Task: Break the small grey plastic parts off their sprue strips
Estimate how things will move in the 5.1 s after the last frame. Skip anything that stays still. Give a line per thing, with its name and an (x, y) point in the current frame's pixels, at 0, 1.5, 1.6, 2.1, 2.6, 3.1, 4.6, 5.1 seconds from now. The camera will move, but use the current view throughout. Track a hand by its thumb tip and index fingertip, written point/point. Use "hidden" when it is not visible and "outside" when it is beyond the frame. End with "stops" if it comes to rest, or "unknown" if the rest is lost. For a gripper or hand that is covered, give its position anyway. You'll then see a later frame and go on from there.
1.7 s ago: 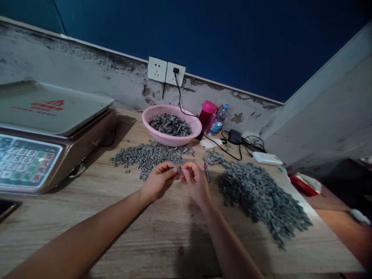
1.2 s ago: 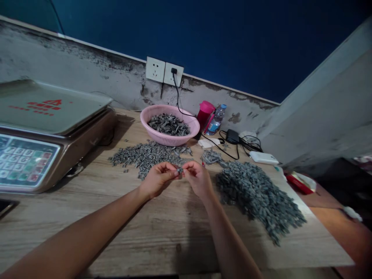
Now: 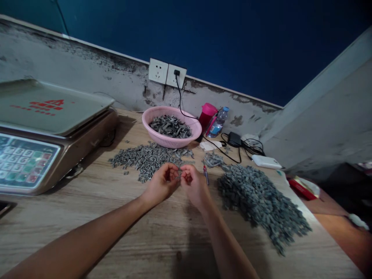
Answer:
left hand: (180, 179)/(178, 171) (180, 175)/(176, 170) (180, 176)/(177, 171) (180, 180)/(182, 176) (176, 178)/(180, 177) (178, 178)/(179, 175) (180, 176)/(178, 174) (176, 179)/(179, 179)

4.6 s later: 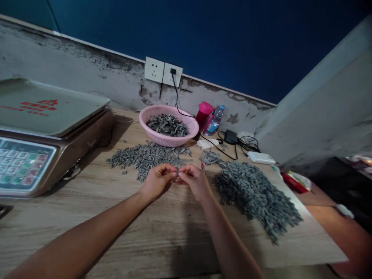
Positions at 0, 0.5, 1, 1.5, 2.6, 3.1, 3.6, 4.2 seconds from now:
small grey plastic part: (177, 172) (175, 175) (220, 178) hidden hidden hidden hidden hidden
small grey plastic part: hidden hidden hidden hidden (200, 163) (180, 172) (179, 175) (182, 179)
left hand: (178, 173)/(176, 172) (174, 177)/(178, 177) (169, 169)/(171, 170) (161, 165)/(165, 165) (169, 161)/(166, 158) (177, 169)/(176, 165) (178, 175)/(183, 171) (181, 178)/(184, 175)
right hand: (179, 173)/(181, 172) (178, 176)/(178, 172) (224, 179)/(220, 177) (205, 160)/(201, 158) (204, 161)/(201, 164) (180, 170)/(179, 171) (182, 173)/(181, 176) (183, 178)/(184, 178)

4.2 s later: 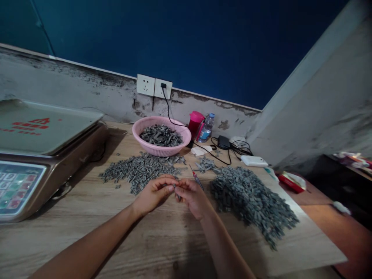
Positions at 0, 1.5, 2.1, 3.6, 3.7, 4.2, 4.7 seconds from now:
left hand: (174, 187)/(178, 184) (173, 191)/(175, 190) (172, 187)/(174, 183) (177, 193)/(177, 189) (175, 191)/(176, 188) (171, 187)/(173, 184) (171, 183)/(169, 179)

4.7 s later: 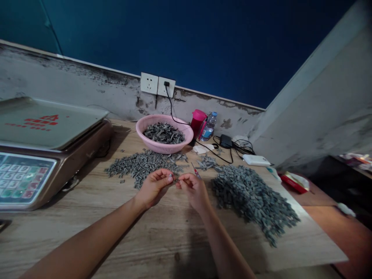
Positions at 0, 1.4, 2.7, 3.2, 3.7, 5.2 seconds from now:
small grey plastic part: (176, 178) (178, 179) (176, 183) (184, 181) hidden hidden
left hand: (174, 179)/(171, 175) (175, 185)/(179, 177) (177, 184)/(179, 182) (169, 179)/(171, 179) (159, 174)/(161, 175) (168, 173)/(165, 173)
right hand: (180, 181)/(180, 180) (179, 185)/(178, 177) (180, 184)/(180, 178) (188, 181)/(187, 179) (201, 169)/(197, 167) (176, 175)/(179, 176)

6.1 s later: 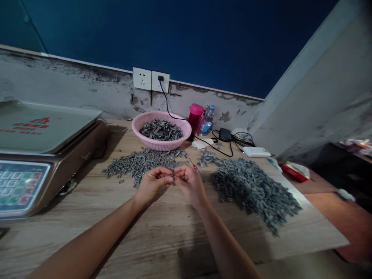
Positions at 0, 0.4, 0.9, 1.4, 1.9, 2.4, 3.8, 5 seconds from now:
left hand: (174, 178)/(172, 174) (172, 178)/(171, 179) (172, 178)/(174, 177) (170, 173)/(173, 171) (175, 178)/(176, 176) (177, 183)/(180, 182) (176, 179)/(170, 173) (172, 180)/(175, 175)
right hand: (174, 177)/(175, 171) (169, 180)/(166, 175) (173, 176)/(175, 178) (176, 172)/(175, 169) (178, 178)/(179, 178) (178, 182)/(182, 177) (178, 175)/(179, 172) (173, 181)/(174, 170)

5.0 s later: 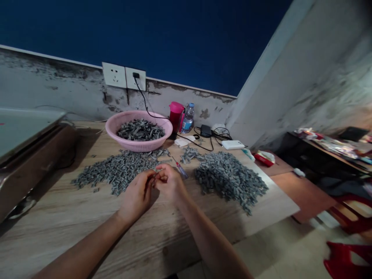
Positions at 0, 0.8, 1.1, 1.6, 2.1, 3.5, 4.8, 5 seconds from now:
left hand: (153, 180)/(156, 174) (155, 178)/(154, 175) (156, 181)/(161, 178) (154, 178)/(157, 174) (155, 180)/(158, 177) (131, 168)/(136, 169) (156, 178)/(153, 175) (156, 177)/(152, 175)
right hand: (154, 180)/(155, 169) (154, 180)/(155, 171) (159, 179)/(159, 170) (159, 175)/(161, 168) (157, 176)/(157, 171) (179, 156)/(178, 155) (156, 175)/(158, 174) (156, 175)/(157, 174)

